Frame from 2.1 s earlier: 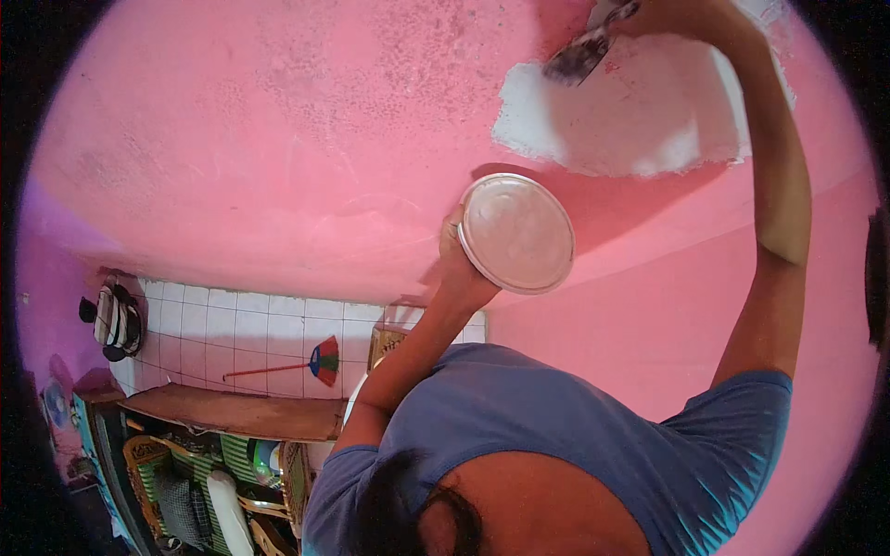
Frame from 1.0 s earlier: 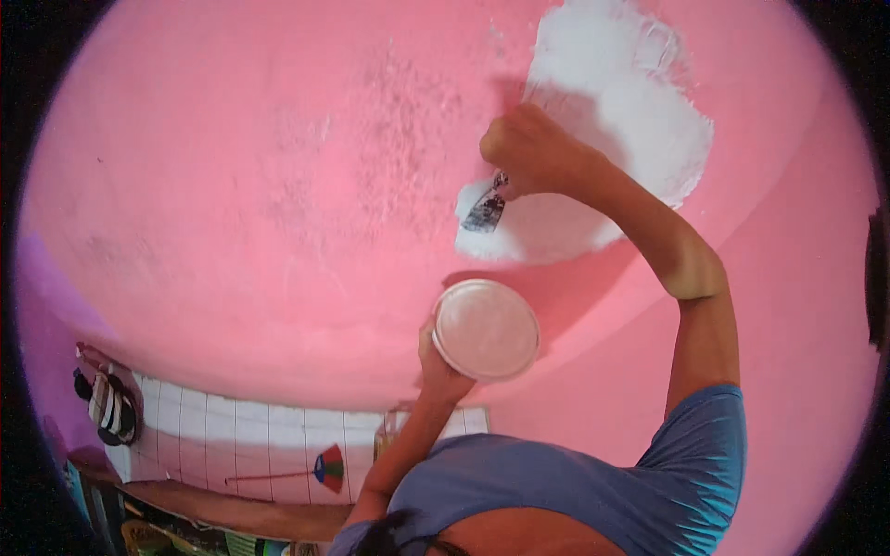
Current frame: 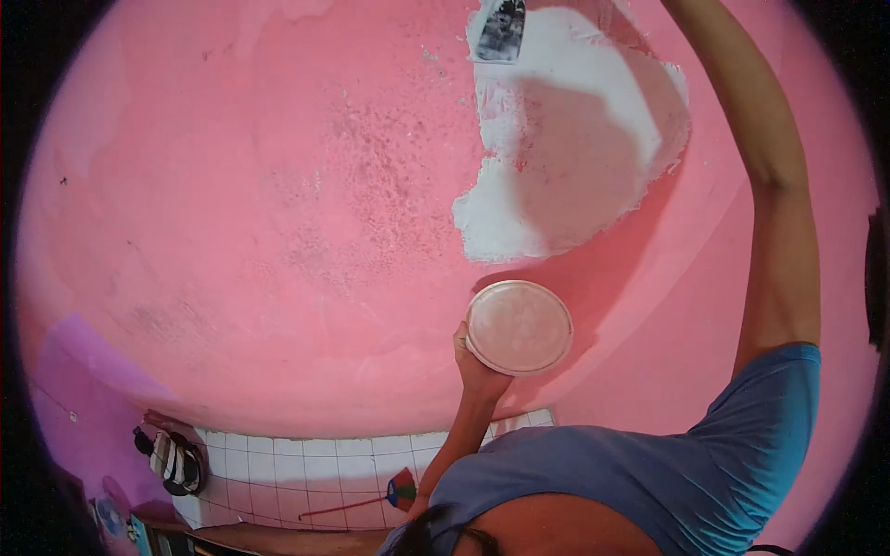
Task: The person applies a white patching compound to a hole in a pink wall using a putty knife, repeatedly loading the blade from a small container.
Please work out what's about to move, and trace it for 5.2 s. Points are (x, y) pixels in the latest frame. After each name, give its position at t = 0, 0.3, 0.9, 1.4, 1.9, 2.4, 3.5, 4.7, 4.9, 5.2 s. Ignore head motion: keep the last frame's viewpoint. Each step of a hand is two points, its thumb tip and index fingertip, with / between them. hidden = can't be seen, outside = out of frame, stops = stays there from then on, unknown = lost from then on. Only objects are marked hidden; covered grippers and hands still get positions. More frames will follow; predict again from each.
metal putty knife with black handle: (506, 17) (485, 69) (530, 263) (567, 287) (559, 282) (590, 254) (609, 264) (559, 138) (532, 133) (525, 100)
round container of white patching compound: (519, 328) (515, 328) (490, 324) (477, 322) (486, 323) (498, 319) (499, 319) stops
left hand: (464, 322)/(494, 300) (459, 326)/(489, 303) (423, 323)/(454, 297) (409, 324)/(442, 298) (412, 324)/(448, 298) (412, 315)/(458, 284) (410, 310)/(463, 280) (432, 302)/(481, 279) (435, 305)/(484, 283) (430, 309)/(474, 285)
right hand: outside (499, 42)/(491, 10) (566, 264)/(560, 247) (592, 278)/(592, 268) (592, 285)/(586, 268) (641, 257)/(631, 234) (648, 263)/(637, 239) (580, 115)/(608, 108) (552, 114)/(587, 103) (549, 73)/(571, 66)

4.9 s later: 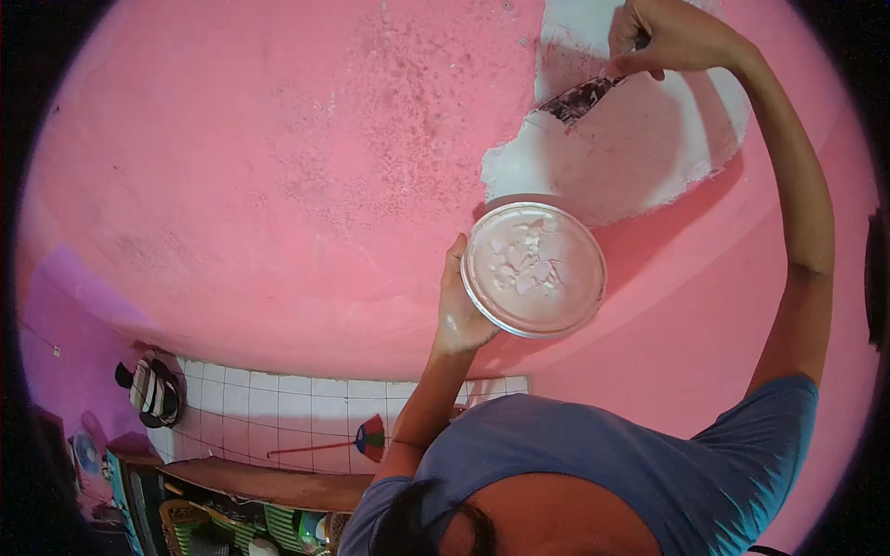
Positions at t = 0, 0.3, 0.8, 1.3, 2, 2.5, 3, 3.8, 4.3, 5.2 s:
metal putty knife with black handle: (599, 86) (602, 54) (598, 20) (565, 62) (546, 38) (547, 67) (507, 94) (521, 27) (503, 81) (506, 53)
right hand: (625, 74)/(657, 75) (632, 37)/(651, 38) (616, 5)/(638, 5) (580, 45)/(606, 27) (564, 12)/outside (561, 43)/(588, 20) (516, 74)/(531, 50) (528, 9)/outside (516, 60)/(530, 34) (517, 31)/(538, 5)

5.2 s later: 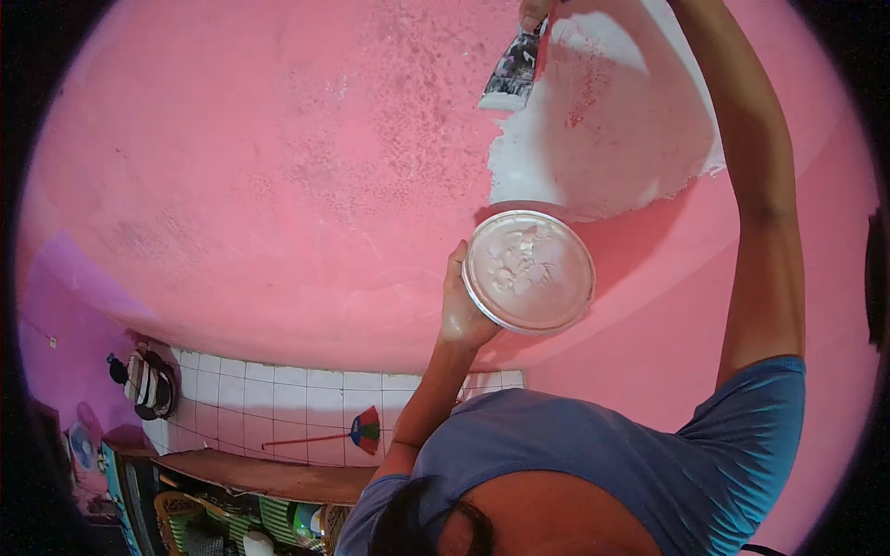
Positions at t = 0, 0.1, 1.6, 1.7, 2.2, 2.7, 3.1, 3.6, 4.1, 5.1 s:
metal putty knife with black handle: (524, 49) (509, 94) (540, 121) (542, 119) outside (571, 124) (621, 22) (600, 85) (581, 116) (615, 61)
right hand: (538, 27)/(560, 2) (512, 68)/(528, 39) (554, 107)/(554, 76) (558, 103)/(557, 74) outside (581, 111)/(584, 87) (637, 8)/(657, 2) (614, 68)/(630, 51) (594, 99)/(599, 72) (631, 50)/(652, 42)

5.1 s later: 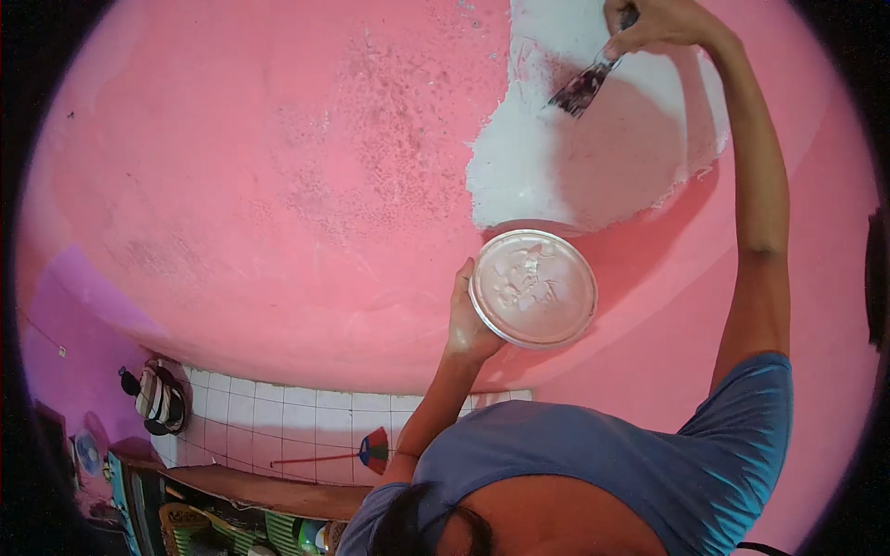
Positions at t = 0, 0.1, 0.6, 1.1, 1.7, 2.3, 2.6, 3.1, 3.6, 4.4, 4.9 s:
metal putty knife with black handle: (599, 69) (614, 77) (590, 60) (537, 106) (536, 96) (577, 53) (549, 41) (573, 37) (581, 24) outside (579, 29)
right hand: (615, 56)/(637, 46) (624, 63)/(639, 52) (616, 44)/(633, 34) (557, 83)/(578, 61) (549, 66)/(567, 44) (583, 23)/(610, 9) (578, 13)/(600, 0) (598, 9)/outside outside outside (608, 11)/(626, 10)

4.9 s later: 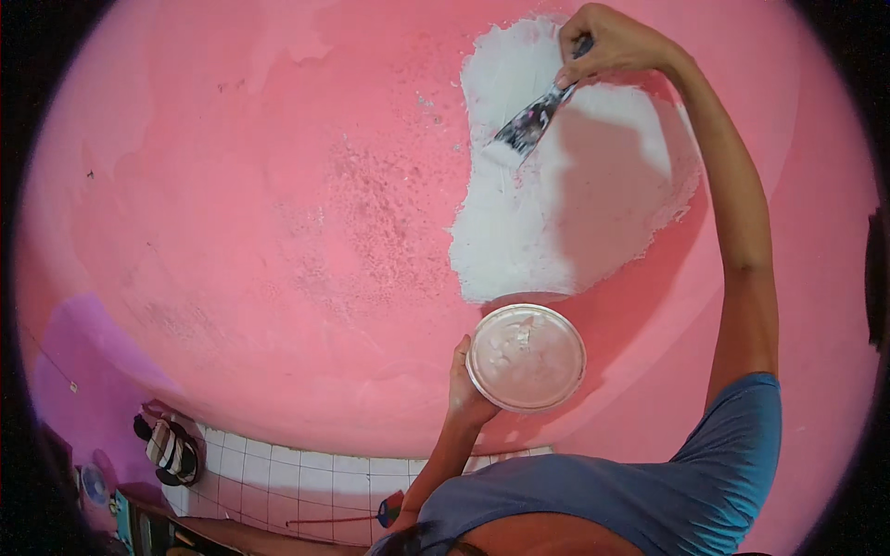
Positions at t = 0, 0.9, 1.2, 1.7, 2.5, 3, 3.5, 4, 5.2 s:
metal putty knife with black handle: (548, 103) (513, 119) (532, 147) (528, 136) (547, 227) (543, 200) (552, 251) (607, 207) (586, 264)
round container of white patching compound: (526, 357) (532, 352) (532, 353) (527, 356) (520, 357) (517, 359) (516, 359) (510, 359) (483, 382)
left hand: (467, 337)/(507, 324) (472, 332)/(515, 316) (468, 334)/(510, 319) (468, 335)/(512, 320) (461, 338)/(503, 322) (460, 341)/(500, 326) (457, 342)/(497, 325) (446, 345)/(484, 330) (422, 371)/(454, 356)
right hand: (572, 79)/(590, 72) (518, 88)/(526, 54) (523, 127)/(526, 87) (533, 132)/(545, 85) (556, 206)/(561, 177) (557, 170)/(574, 150) (573, 234)/(586, 213) (619, 198)/(639, 187) (600, 260)/(619, 255)

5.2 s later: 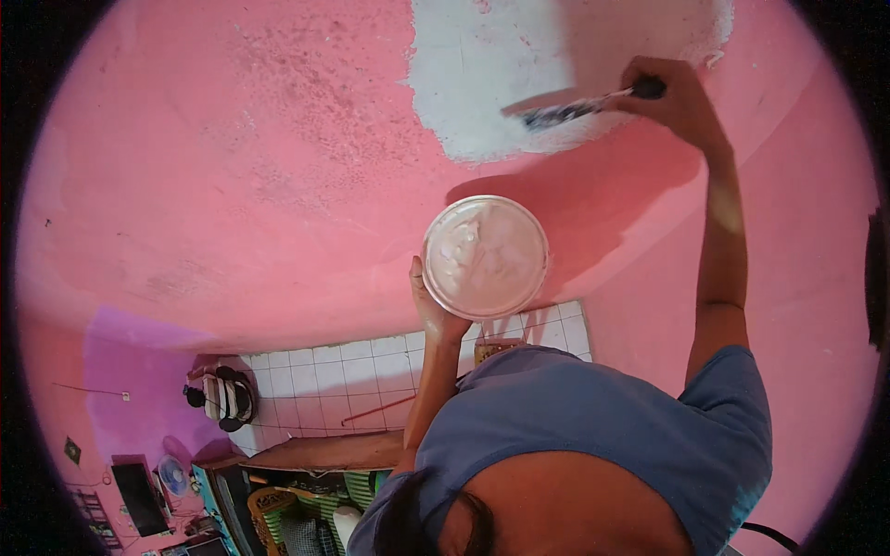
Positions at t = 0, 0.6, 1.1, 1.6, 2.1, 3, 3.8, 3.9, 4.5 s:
metal putty knife with black handle: (588, 106) (559, 90) (513, 153) (620, 62) (580, 74) (631, 52) (648, 41) (635, 72) (586, 39)
right hand: (606, 100)/(630, 95) (585, 81)/(604, 74) (536, 142)/(556, 121) (644, 59)/(665, 55) (612, 69)/(632, 60) (649, 48)/(671, 40) (660, 52)/(685, 44) (655, 70)/(678, 60) (608, 36)/(624, 13)

